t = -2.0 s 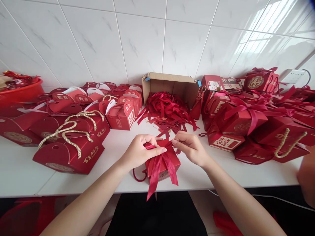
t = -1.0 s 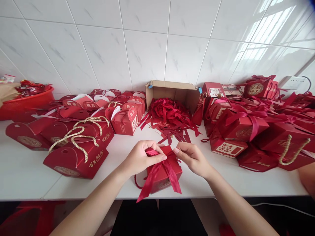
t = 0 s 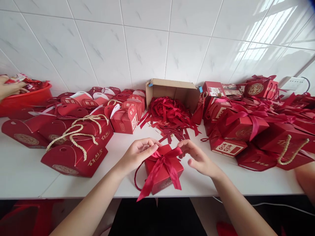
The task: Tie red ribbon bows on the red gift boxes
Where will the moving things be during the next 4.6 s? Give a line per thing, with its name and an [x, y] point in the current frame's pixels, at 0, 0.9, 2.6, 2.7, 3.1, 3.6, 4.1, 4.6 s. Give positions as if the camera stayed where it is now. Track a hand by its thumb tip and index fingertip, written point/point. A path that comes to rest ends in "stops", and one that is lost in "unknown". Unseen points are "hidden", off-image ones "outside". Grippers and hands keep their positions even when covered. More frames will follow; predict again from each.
red gift box with bow and red cord handle: [163, 170] [165, 171] [271, 97] stops
red gift box with gold rope handle: [75, 159] [75, 159] [75, 159] [84, 161] [124, 170] [140, 166] [145, 156] [147, 153]
red satin ribbon: hidden hidden hidden hidden hidden [176, 115] [178, 104] [187, 103]
left hand: [159, 145]/[155, 154] [142, 157]/[144, 160] [79, 167]/[48, 147] unknown
right hand: [186, 163]/[178, 150] [182, 188]/[176, 140] unknown

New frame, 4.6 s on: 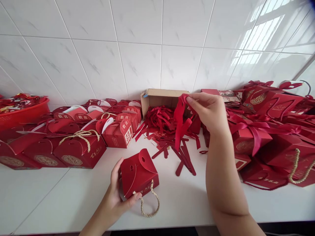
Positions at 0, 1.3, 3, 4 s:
red satin ribbon: [180, 118] [180, 109] hidden [161, 156]
left hand: [139, 185]/[122, 159] [170, 125]/[166, 115] [142, 170]/[141, 161] [137, 171]/[141, 162]
right hand: [188, 99]/[187, 100] [187, 99]/[187, 88] unknown

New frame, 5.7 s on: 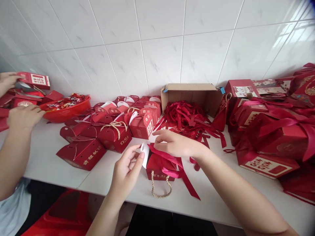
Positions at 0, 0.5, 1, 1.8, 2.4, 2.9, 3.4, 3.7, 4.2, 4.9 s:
red satin ribbon: [171, 161] [171, 164] [158, 154] [155, 154] [159, 150] [157, 152] [159, 150] [159, 150] [156, 151] [157, 153]
left hand: [144, 153]/[143, 148] [145, 157]/[146, 151] [124, 163]/[122, 168] [148, 174]/[151, 178] [147, 165]/[151, 155] [125, 159]/[126, 159] [120, 163]/[122, 169] [122, 161]/[122, 168] [109, 142]/[114, 150] [128, 110]/[138, 110]
right hand: [157, 145]/[163, 153] [152, 151]/[157, 158] [165, 135]/[163, 135] [183, 170]/[178, 161] [179, 177]/[180, 158] [193, 146]/[189, 146] [200, 136]/[203, 138] [206, 133]/[210, 130] [209, 128]/[215, 125] [203, 105]/[201, 102]

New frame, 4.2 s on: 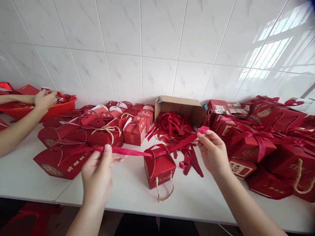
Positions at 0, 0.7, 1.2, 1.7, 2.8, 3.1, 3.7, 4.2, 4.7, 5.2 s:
red satin ribbon: [157, 153] [162, 152] [164, 153] [165, 153] [161, 135] [162, 131] [161, 160] stops
left hand: [112, 144]/[114, 153] [140, 116]/[146, 116] [155, 108]/[158, 107] [162, 108]/[163, 113] [160, 123]/[159, 120] [157, 123]/[158, 110] [113, 162]/[116, 157] [152, 159]/[149, 153] [151, 158]/[141, 166] [150, 160]/[139, 162]
right hand: [199, 135]/[203, 133] [197, 117]/[195, 115] [192, 110]/[187, 115] [187, 108]/[182, 111] [172, 129]/[163, 132] [173, 127]/[163, 127] [204, 165]/[208, 170] [174, 151]/[175, 160] [173, 159]/[181, 167] [184, 157]/[187, 165]

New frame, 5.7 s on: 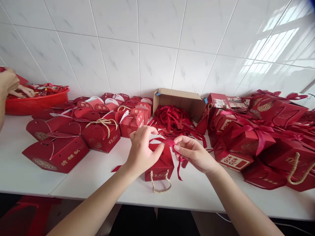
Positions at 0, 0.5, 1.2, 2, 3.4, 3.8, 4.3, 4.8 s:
red gift box with gold rope handle: [159, 164] [159, 164] [161, 170] [161, 171] [160, 172] [158, 174] stops
red satin ribbon: [167, 144] [163, 149] [158, 150] [161, 147] [160, 151] [160, 153] [161, 158] [163, 160]
left hand: [161, 142]/[158, 137] [149, 144]/[147, 143] [155, 148]/[154, 151] [164, 152]/[159, 149] [158, 152]/[158, 153] [160, 154]/[158, 152] [156, 158]/[159, 158] [157, 158]/[160, 159]
right hand: [174, 147]/[172, 145] [163, 148]/[161, 150] [161, 150]/[158, 153] [163, 145]/[173, 159] [161, 154]/[161, 160] [160, 153]/[159, 163] [172, 159]/[166, 161] [166, 150]/[165, 149]

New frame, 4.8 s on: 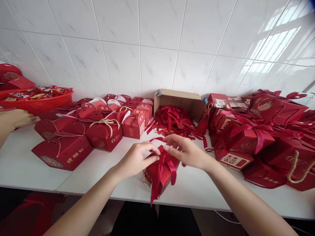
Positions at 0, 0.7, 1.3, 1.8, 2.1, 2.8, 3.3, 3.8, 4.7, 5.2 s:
left hand: [158, 156]/[160, 157] [154, 152]/[160, 155] [155, 150]/[162, 152] [155, 153]/[161, 154] [154, 157]/[156, 158] [163, 157]/[156, 159] [169, 153]/[162, 156] [168, 159]/[158, 160] [168, 159]/[158, 163] [169, 155]/[159, 159]
right hand: [166, 147]/[165, 147] [172, 161]/[156, 165] [173, 161]/[157, 168] [170, 162]/[157, 169] [170, 163]/[157, 169] [170, 163]/[156, 169] [170, 156]/[172, 157] [176, 150]/[179, 151] [173, 147]/[173, 152] [172, 151]/[178, 158]

